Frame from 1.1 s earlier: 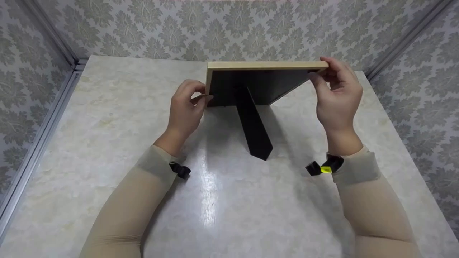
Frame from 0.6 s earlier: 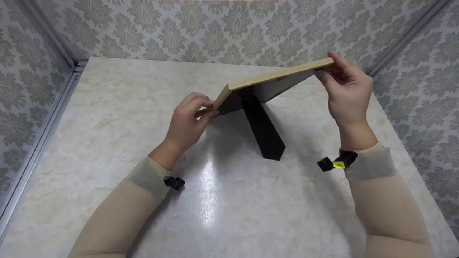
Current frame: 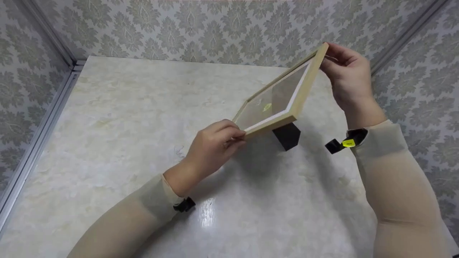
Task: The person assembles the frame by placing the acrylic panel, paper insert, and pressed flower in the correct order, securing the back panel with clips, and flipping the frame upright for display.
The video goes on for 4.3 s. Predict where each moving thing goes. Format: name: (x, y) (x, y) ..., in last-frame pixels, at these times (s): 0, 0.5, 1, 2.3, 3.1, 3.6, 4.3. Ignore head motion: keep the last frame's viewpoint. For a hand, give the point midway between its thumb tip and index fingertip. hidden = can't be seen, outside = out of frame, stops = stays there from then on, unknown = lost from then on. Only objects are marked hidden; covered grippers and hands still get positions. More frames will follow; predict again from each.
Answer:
wooden picture frame with pressed flowers: (276, 99) (275, 104) (279, 106) (277, 113) (270, 101) (264, 90) (257, 83)
left hand: (241, 137) (265, 150) (271, 152) (241, 95) (219, 99) (211, 107) (210, 112)
right hand: (316, 51) (304, 44) (303, 46) (308, 123) (316, 95) (309, 67) (297, 48)

